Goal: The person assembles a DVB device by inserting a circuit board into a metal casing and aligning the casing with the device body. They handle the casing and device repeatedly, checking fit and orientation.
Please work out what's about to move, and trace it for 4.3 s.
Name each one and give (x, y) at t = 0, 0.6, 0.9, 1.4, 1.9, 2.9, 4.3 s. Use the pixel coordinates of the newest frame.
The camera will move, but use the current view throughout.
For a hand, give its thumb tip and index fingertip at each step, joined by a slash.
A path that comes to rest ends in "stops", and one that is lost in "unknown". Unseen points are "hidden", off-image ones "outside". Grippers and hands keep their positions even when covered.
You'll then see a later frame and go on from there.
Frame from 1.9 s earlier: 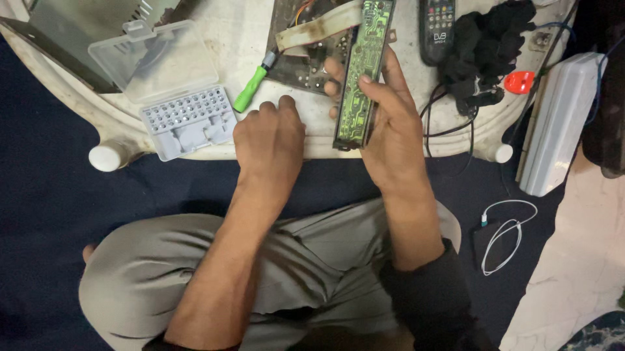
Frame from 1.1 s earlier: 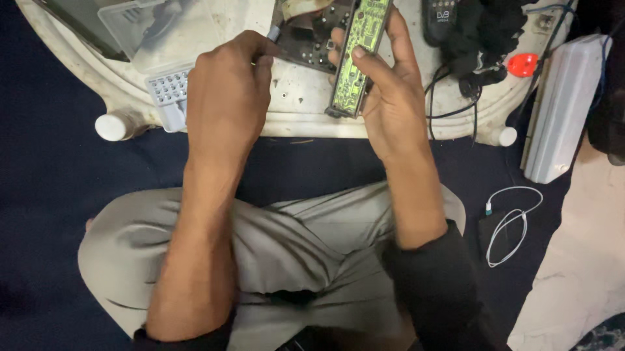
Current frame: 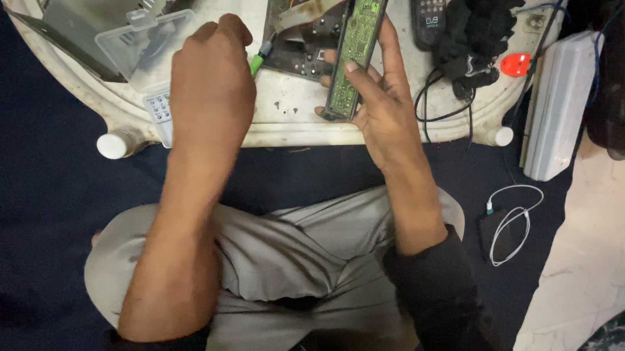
black DVB front panel with green circuit board: (354, 54) (380, 50) (371, 49) (372, 45) (365, 44) (368, 29) (325, 18)
green-handled screwdriver: (260, 59) (262, 41) (264, 27) (261, 49) (258, 68) stops
left hand: (232, 51)/(239, 40) (250, 69)/(243, 53) (258, 68)/(251, 50) (303, 47)/(286, 34) (318, 47)/(296, 16) (361, 88)/(348, 42) (320, 53)/(310, 3)
right hand: (350, 70)/(376, 15) (404, 46)/(391, 16) (393, 45)/(383, 11) (382, 49)/(393, 9) (375, 50)/(387, 7) (359, 52)/(374, 32) (365, 69)/(375, 31)

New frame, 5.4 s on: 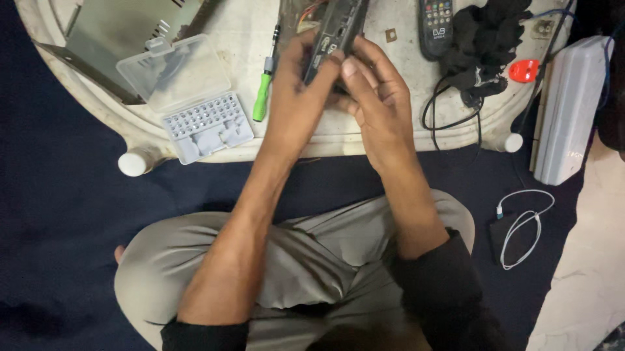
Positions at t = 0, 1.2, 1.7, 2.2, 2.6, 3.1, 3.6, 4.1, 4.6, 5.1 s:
black DVB front panel with green circuit board: (338, 31) (302, 27) (275, 24) (284, 27) (292, 27) (293, 25) (305, 37) (313, 44) (311, 48) (303, 51)
open DVB device body with main board: (301, 24) (301, 24) (329, 50) (332, 53) (338, 51) (341, 47) (357, 48) (368, 48) (366, 47) (371, 46)
left hand: (335, 56)/(328, 34) (313, 43)/(289, 43) (289, 34)/(284, 57) (290, 32)/(272, 31) (294, 40)/(281, 46) (297, 38)/(283, 46) (314, 47)/(300, 44) (323, 36)/(308, 45) (316, 18)/(301, 36) (307, 13)/(284, 41)
right hand: (350, 69)/(347, 37) (323, 97)/(324, 40) (342, 93)/(372, 58) (340, 102)/(364, 69) (360, 95)/(369, 59) (306, 123)/(312, 82) (324, 110)/(327, 86) (340, 100)/(339, 87) (335, 104)/(337, 82) (339, 102)/(351, 78)

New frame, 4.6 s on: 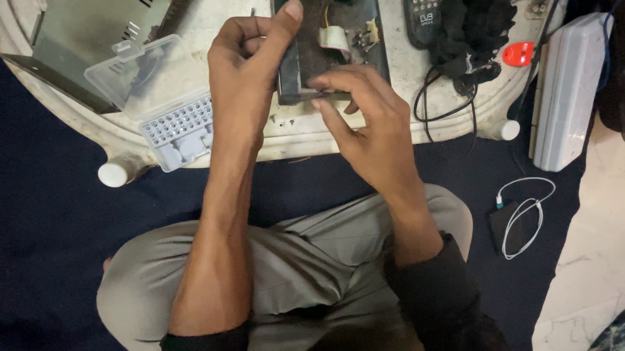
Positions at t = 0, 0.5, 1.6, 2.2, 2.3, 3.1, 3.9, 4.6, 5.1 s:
black DVB front panel with green circuit board: (288, 44) (279, 48) (271, 52) (266, 50) (269, 50) (264, 32) (259, 29) (261, 22) (274, 37)
open DVB device body with main board: (344, 41) (348, 41) (340, 38) (335, 40) (339, 38) (343, 22) (339, 16) (338, 3) (344, 5)
left hand: (289, 12)/(278, 31) (278, 7)/(259, 38) (256, 11)/(254, 51) (248, 4)/(260, 38) (252, 7)/(263, 39) (253, 3)/(272, 32) (251, 5)/(259, 37) (254, 4)/outside (266, 15)/(259, 1)
right hand: (316, 103)/(317, 79) (319, 100)/(327, 75) (307, 106)/(313, 70) (304, 102)/(335, 57) (306, 103)/(329, 63) (311, 100)/(328, 59) (293, 114)/(316, 44) (289, 111)/(313, 49) (309, 105)/(323, 54)

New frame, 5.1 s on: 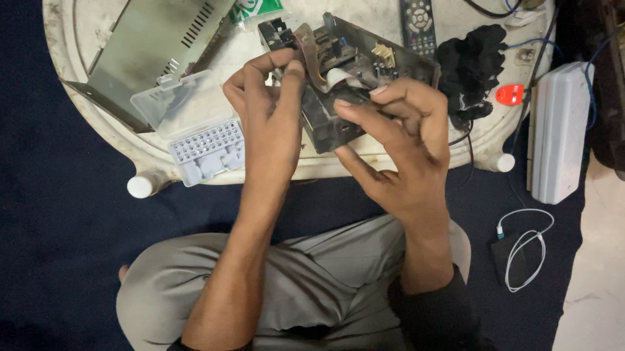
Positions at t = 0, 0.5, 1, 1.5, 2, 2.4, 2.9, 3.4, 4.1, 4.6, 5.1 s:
black DVB front panel with green circuit board: (301, 90) (340, 65) (361, 62) (357, 69) (355, 59) (362, 53) (362, 54) (358, 49) (359, 37) stops
open DVB device body with main board: (359, 66) (384, 56) (397, 53) (350, 94) (345, 82) (352, 80) (354, 78) (351, 75) (349, 68) (353, 71) (352, 74)
left hand: (294, 72)/(288, 60) (316, 91)/(333, 34) (325, 81)/(348, 35) (274, 38)/outside (256, 29)/(243, 6) (254, 27)/(241, 7) (258, 24)/(251, 16) (258, 20)/(251, 19) (253, 13)/(257, 11) (252, 16)/(256, 0) (257, 23)/outside
right hand: (328, 145)/(343, 107) (376, 117)/(425, 74) (397, 121)/(451, 76) (403, 124)/(445, 76) (420, 104)/(458, 59) (436, 98)/(463, 52) (452, 88)/(450, 53) (451, 79)/(442, 55) (456, 73)/(448, 51) (462, 71)/(451, 43) (463, 73)/(447, 50)

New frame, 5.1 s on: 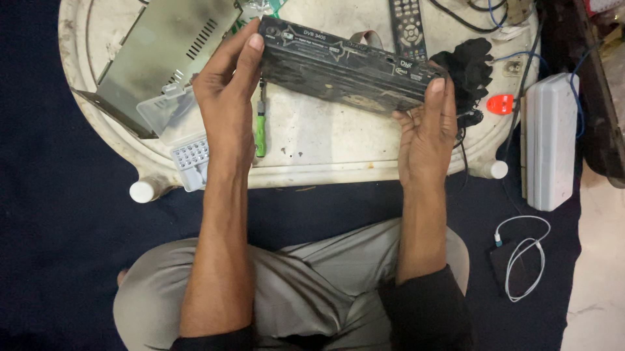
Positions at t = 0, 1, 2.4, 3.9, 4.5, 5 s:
black DVB front panel with green circuit board: (350, 56) (348, 58) (351, 64) (355, 68) (350, 68) (349, 65)
left hand: (257, 45)/(257, 24) (258, 47)/(255, 23) (262, 57)/(247, 36) (257, 56)/(255, 34) (240, 50)/(261, 30) (274, 67)/(263, 29)
right hand: (440, 84)/(426, 66) (442, 84)/(419, 84) (436, 94)/(455, 56) (445, 95)/(450, 65) (450, 83)/(433, 85) (449, 78)/(425, 80)

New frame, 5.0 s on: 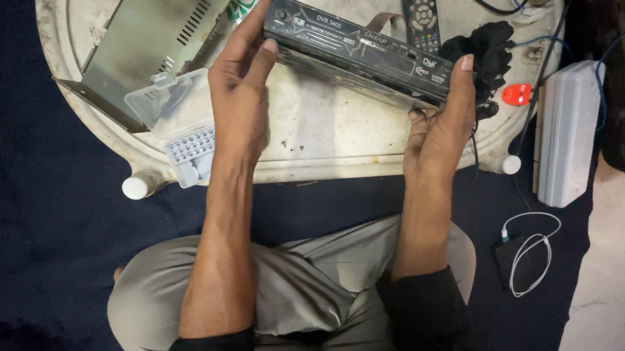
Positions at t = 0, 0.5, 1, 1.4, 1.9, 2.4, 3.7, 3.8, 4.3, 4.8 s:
open DVB device body with main board: (352, 82) (354, 82) (354, 81) (354, 80) (348, 74) (346, 70) (345, 79) stops
left hand: (275, 48)/(264, 3) (278, 47)/(272, 16) (276, 47)/(271, 10) (275, 38)/(272, 9) (258, 36)/(254, 6) (256, 28)/(255, 11) (256, 32)/(258, 11) (256, 31)/(260, 11) (255, 33)/(259, 17) (267, 40)/(259, 24)
right hand: (470, 64)/(442, 65) (470, 67)/(446, 65) (466, 71)/(449, 73) (458, 69)/(449, 65) (413, 90)/(455, 36) (397, 85)/(465, 38) (378, 101)/(477, 50) (377, 102)/(472, 51) (379, 98)/(470, 35) (377, 98)/(444, 44)

